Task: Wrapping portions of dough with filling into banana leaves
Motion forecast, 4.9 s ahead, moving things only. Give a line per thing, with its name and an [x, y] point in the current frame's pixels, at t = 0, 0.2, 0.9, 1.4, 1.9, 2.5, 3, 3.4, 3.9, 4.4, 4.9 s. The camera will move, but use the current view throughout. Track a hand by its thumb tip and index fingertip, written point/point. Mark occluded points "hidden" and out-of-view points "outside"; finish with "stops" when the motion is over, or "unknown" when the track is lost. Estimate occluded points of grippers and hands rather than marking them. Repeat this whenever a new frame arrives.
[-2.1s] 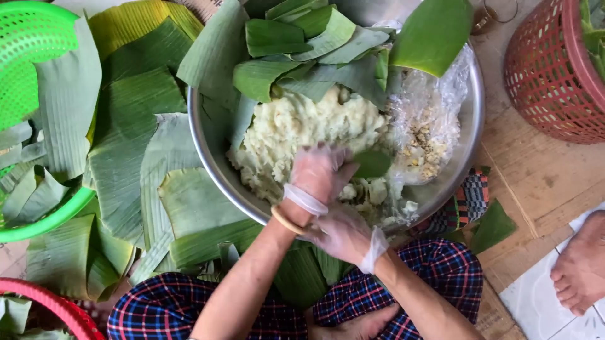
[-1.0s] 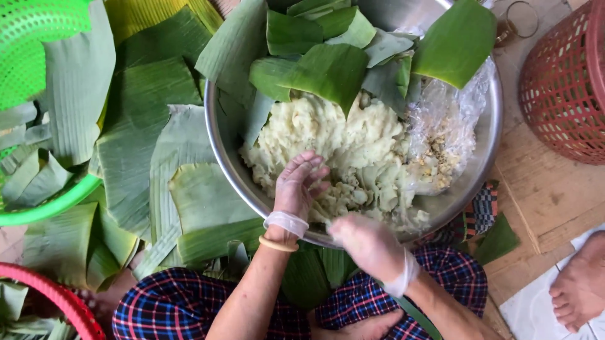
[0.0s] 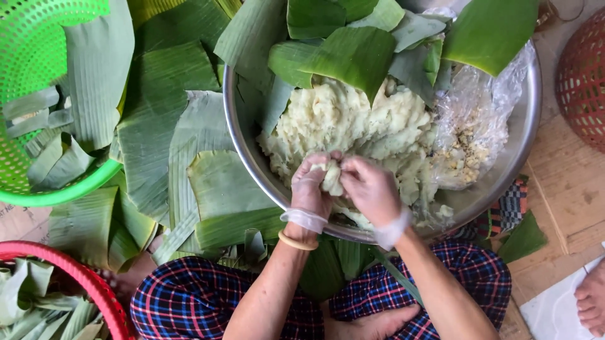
pale dough portion: [331, 178] [329, 174] [328, 178] [326, 187] [352, 208] [339, 179] [326, 185] [334, 179] [353, 193] hidden hidden
clear plastic bag of filling: [471, 130] [471, 130] [471, 130] [471, 130] [471, 130] [471, 130] [469, 121] [468, 123] [460, 111] [535, 84] [513, 109]
left hand: [323, 165]/[326, 153] [318, 156]/[334, 140] [331, 166]/[336, 149] [319, 159]/[335, 143] [357, 187]/[361, 164] [339, 179]/[338, 152] [316, 159]/[321, 152] [335, 171]/[331, 147] [378, 200]/[378, 196] [476, 161]/[485, 64] [512, 106]/[535, 76]
right hand: [342, 175]/[338, 172] [330, 180]/[330, 165] [365, 183]/[354, 157] [326, 172]/[328, 185] [393, 186]/[391, 150] [511, 101]/[510, 84] [468, 164]/[456, 156] [468, 156]/[461, 137] [471, 117]/[483, 94] [564, 99]/[555, 94] [476, 126]/[525, 44]

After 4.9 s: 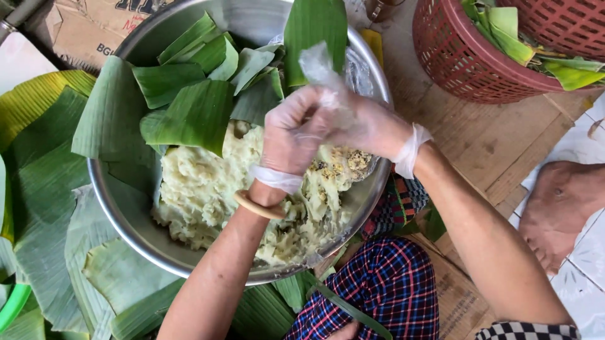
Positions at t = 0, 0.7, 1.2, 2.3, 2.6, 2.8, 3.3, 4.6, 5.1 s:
clear plastic bag of filling: [342, 118] [345, 92] [335, 116] [334, 122] [358, 103] [353, 118] [368, 153] [378, 128] [362, 104]
left hand: [334, 118]/[332, 90] [308, 108]/[306, 101] [290, 109]/[275, 99] [320, 131]/[313, 88] [360, 165]/[304, 71] [391, 182]/[370, 117] [375, 180]/[364, 156] [365, 234]/[361, 233] [358, 108]/[361, 115]
right hand: [326, 139]/[320, 63] [378, 49]/[375, 63] [396, 44]/[378, 34] [334, 154]/[333, 101] [389, 81]/[384, 77] [347, 117]/[339, 121] [378, 160]/[375, 152] [434, 48]/[436, 31] [357, 138]/[345, 109]

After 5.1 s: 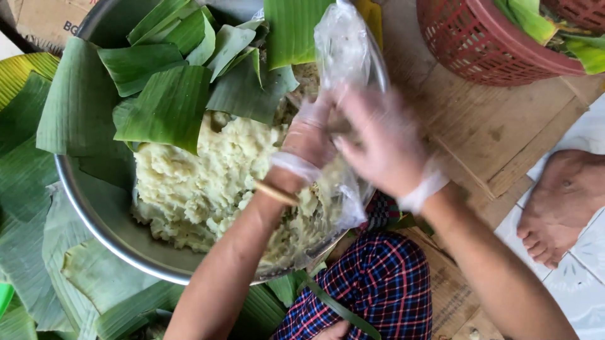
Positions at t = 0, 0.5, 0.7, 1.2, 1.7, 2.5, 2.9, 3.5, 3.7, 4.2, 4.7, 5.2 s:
clear plastic bag of filling: [342, 94] [325, 99] [325, 111] [327, 117] [328, 118] [336, 115] [335, 119] [333, 124] stops
left hand: [340, 97]/[345, 104] [351, 144]/[355, 127] [344, 103]/[357, 80] [334, 72]/[329, 79] [314, 74]/[314, 79] [320, 111]/[314, 73] [332, 211]/[340, 171] [214, 270]/[214, 250] [220, 262]/[222, 239] [130, 229]/[146, 217] [159, 212]/[172, 201] [181, 213]/[204, 194]
right hand: [341, 130]/[326, 98] [321, 183]/[325, 176] [367, 144]/[375, 105] [353, 118]/[351, 107] [346, 150]/[347, 157] [339, 152]/[355, 89] [344, 165]/[344, 106] [328, 249]/[339, 194] [247, 283]/[246, 247] [265, 221]/[238, 196] [219, 273]/[234, 259] [173, 241]/[178, 196]

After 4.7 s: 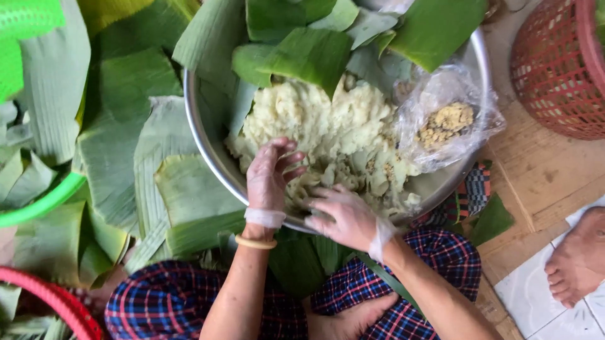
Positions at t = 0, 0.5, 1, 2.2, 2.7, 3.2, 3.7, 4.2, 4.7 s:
pale dough portion: hidden [328, 183] [296, 164] [290, 164] [294, 158] [300, 175] [310, 163] [318, 159] [308, 168]
left hand: [270, 147]/[283, 141] [291, 153]/[311, 143] [267, 138]/[280, 127] [273, 149]/[281, 130] [307, 159]/[293, 138] [293, 164]/[298, 150] [309, 155]/[305, 139] [328, 163]/[314, 138] [282, 151]/[305, 139]
right hand: [304, 218]/[313, 212] [317, 165]/[317, 130] [336, 152]/[327, 141] [304, 165]/[297, 151] [310, 168]/[305, 157] [437, 120]/[440, 105] [433, 111]/[439, 109] [427, 129]/[425, 112] [315, 169]/[310, 167]

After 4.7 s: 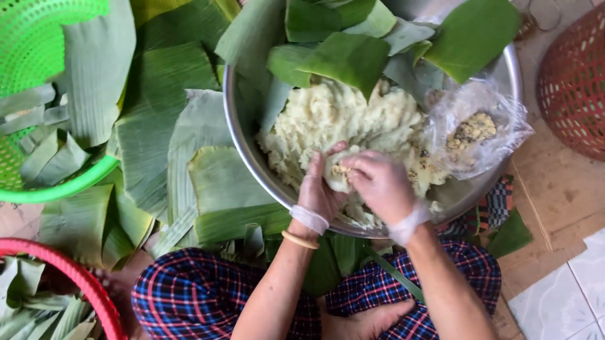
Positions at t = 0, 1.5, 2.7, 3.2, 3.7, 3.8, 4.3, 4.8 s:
dark green banana leaf piece: [348, 61] [348, 61] [319, 81] [309, 173] [315, 168] [317, 172] [333, 161] [330, 179]
pale dough portion: [338, 172] [325, 163] [365, 205] [329, 212] [320, 191] [336, 188] [323, 176] [326, 185]
left hand: [314, 153]/[335, 143] [342, 154]/[327, 140] [311, 115]/[297, 95] [309, 170]/[310, 175] [303, 166]/[327, 161] [306, 175]/[325, 165] [300, 162]/[314, 162] [312, 157]/[326, 152]
right hand: [347, 173]/[343, 171] [332, 179]/[334, 166] [358, 198]/[361, 182] [330, 212]/[315, 182] [321, 203]/[311, 170] [332, 195]/[327, 168] [341, 225]/[321, 185] [323, 211]/[333, 152]

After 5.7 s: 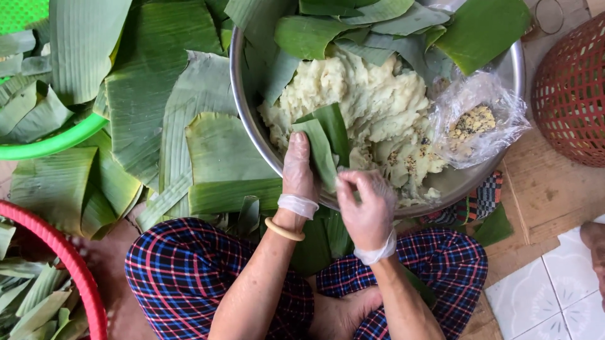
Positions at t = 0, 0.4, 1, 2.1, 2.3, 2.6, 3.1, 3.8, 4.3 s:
dark green banana leaf piece: [322, 144] [338, 162] [344, 171] [344, 182] [342, 168] [329, 172] hidden hidden hidden
pale dough portion: hidden hidden hidden hidden hidden hidden hidden [352, 208] [357, 160]
left hand: [313, 125]/[305, 122] [307, 127]/[324, 138] [330, 143]/[335, 142] [351, 145]/[344, 120] [337, 140]/[348, 128] [356, 153]/[359, 159] [95, 197]/[83, 215] [423, 52]/[420, 19] [354, 134]/[369, 128]
right hand: [336, 182]/[340, 173] [366, 193]/[366, 170] [496, 143]/[461, 163] [352, 173]/[340, 173] [345, 180]/[342, 165] [346, 169]/[338, 162] [333, 156]/[332, 136] [350, 211]/[347, 202] [350, 160]/[359, 147]

